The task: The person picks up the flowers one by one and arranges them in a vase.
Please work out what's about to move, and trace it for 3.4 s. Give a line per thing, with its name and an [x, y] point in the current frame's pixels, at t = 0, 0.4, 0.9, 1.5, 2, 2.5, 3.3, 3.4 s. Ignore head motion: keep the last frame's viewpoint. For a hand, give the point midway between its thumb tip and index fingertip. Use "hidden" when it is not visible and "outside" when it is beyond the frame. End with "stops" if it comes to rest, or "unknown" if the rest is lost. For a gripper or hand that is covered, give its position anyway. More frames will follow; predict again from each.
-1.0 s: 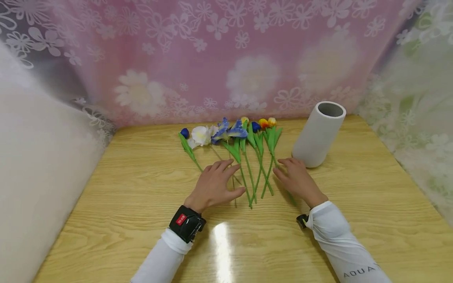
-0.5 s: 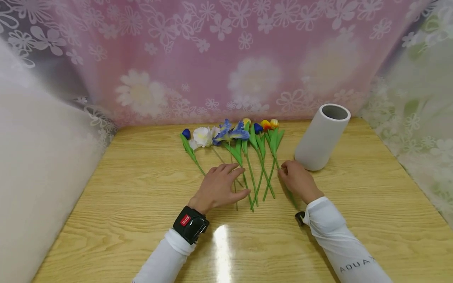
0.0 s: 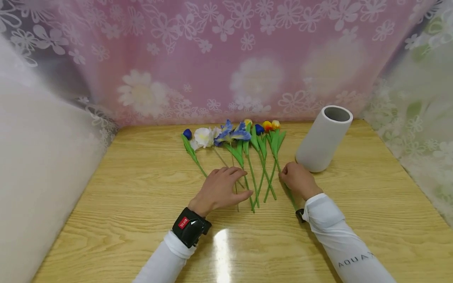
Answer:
yellow and red tulip: [275, 156] [276, 156] [279, 152] [294, 132] [320, 111] [367, 82] [411, 57] [426, 56]
left hand: [252, 183] [253, 185] [255, 181] [272, 176] [283, 169] [290, 156] [301, 142] [304, 141]
right hand: [287, 177] [287, 177] [287, 172] [297, 163] [313, 148] [337, 121] [367, 92] [375, 87]

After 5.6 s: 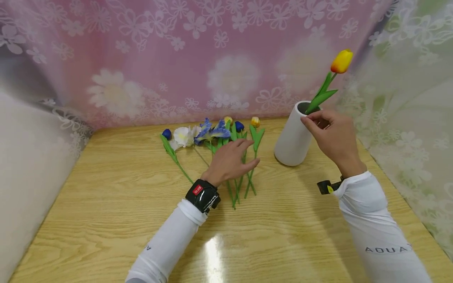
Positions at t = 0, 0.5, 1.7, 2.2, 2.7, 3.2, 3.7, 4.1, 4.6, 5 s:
pale yellow tulip: hidden [238, 148] [238, 148] [238, 148] [238, 150] [243, 147] [254, 133] [268, 111] [309, 70] [332, 46]
left hand: [259, 151] [249, 155] [232, 164] [229, 164] [227, 164] [229, 161] [230, 157] [234, 155] [240, 149] [251, 144]
right hand: [306, 121] [280, 142] [251, 167] [248, 169] [248, 169] [253, 164] [267, 160] [279, 144] [307, 113] [321, 92]

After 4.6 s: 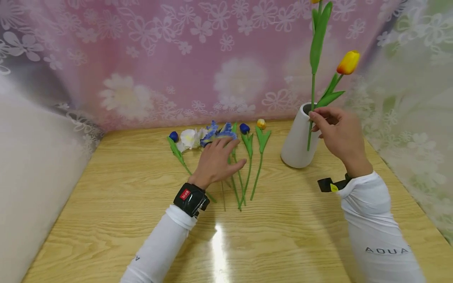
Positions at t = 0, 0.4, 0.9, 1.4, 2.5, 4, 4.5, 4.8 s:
pale yellow tulip: [314, 72] [336, 48] [363, 29] [352, 32] [320, 68] [308, 103] stops
left hand: [245, 151] [255, 146] [261, 144] [260, 147] [253, 157] [245, 163] [239, 166] [239, 167]
right hand: [312, 115] [327, 93] [340, 75] [336, 77] [318, 106] [281, 143] [265, 156] [264, 159]

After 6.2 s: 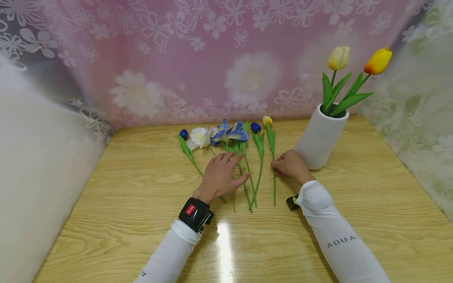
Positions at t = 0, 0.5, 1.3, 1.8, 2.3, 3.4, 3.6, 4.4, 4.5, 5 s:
cream tulip with orange base: [273, 149] [282, 132] [310, 97] [353, 68] [394, 46] [368, 56] [362, 63] [344, 85] [341, 87] [341, 87]
left hand: [249, 165] [254, 162] [261, 156] [267, 150] [271, 144] [271, 147] [269, 149] [265, 153] [264, 152] [255, 154]
right hand: [276, 166] [284, 152] [307, 122] [332, 100] [364, 74] [354, 84] [350, 88] [344, 96] [342, 98] [309, 120]

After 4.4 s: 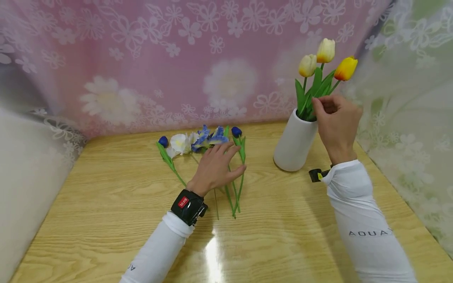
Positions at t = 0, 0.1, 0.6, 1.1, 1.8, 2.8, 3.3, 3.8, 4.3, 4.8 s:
blue tulip: [243, 158] [243, 158] [243, 158] [243, 158] [243, 158] [242, 157] [248, 144] [256, 125] [273, 109] [303, 88]
left hand: [245, 157] [245, 157] [236, 159] [229, 162] [223, 165] [223, 170] [225, 169] [231, 166] [235, 160] [238, 154]
right hand: [317, 100] [314, 102] [286, 124] [262, 144] [247, 167] [246, 171] [252, 159] [260, 142] [274, 126] [296, 106]

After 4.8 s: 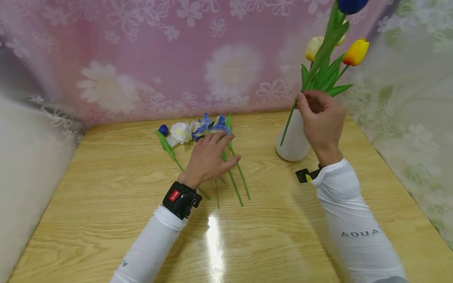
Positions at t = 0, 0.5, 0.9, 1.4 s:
blue tulip: [310, 75] [342, 59] [383, 37] [371, 46]
left hand: [239, 146] [241, 138] [242, 133] [246, 137]
right hand: [302, 95] [330, 71] [359, 52] [349, 64]

